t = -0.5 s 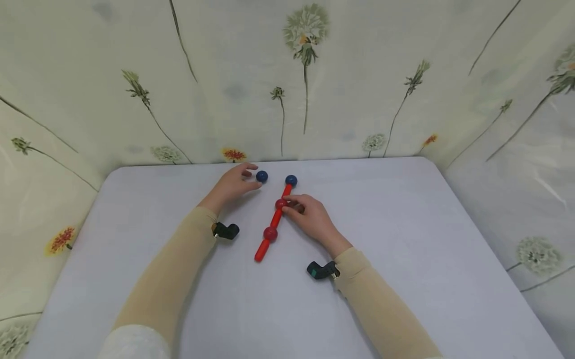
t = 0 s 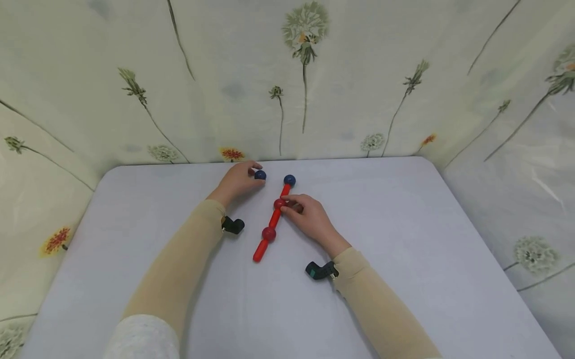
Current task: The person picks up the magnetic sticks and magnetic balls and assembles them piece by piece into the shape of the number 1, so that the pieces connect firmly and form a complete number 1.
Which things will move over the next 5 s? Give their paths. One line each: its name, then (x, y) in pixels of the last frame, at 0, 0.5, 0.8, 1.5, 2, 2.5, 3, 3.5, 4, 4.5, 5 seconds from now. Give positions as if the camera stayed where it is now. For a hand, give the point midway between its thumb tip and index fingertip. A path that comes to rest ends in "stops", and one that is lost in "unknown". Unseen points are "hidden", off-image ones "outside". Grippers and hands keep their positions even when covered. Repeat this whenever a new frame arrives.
blue magnetic ball: (261, 176) (258, 176) (258, 180) (247, 193) (237, 208) (235, 226) (236, 242) (238, 253) (243, 261) (247, 264) (249, 267)
left hand: (275, 175) (273, 176) (273, 180) (261, 193) (251, 207) (252, 225) (253, 240) (255, 252) (258, 259) (263, 264) (265, 266)

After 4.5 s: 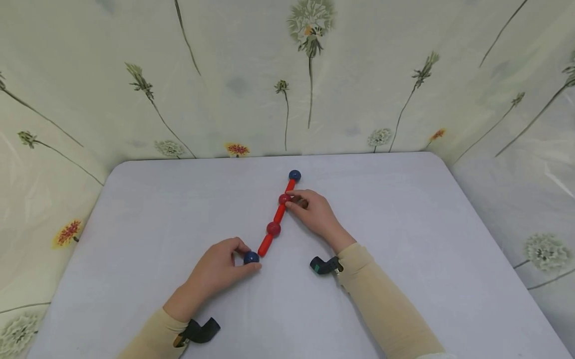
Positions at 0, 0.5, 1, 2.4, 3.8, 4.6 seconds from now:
blue magnetic ball: (252, 258) (254, 261) (255, 260) (256, 260) (265, 265) (279, 277)
left hand: (268, 258) (270, 260) (271, 259) (272, 259) (279, 264) (292, 279)

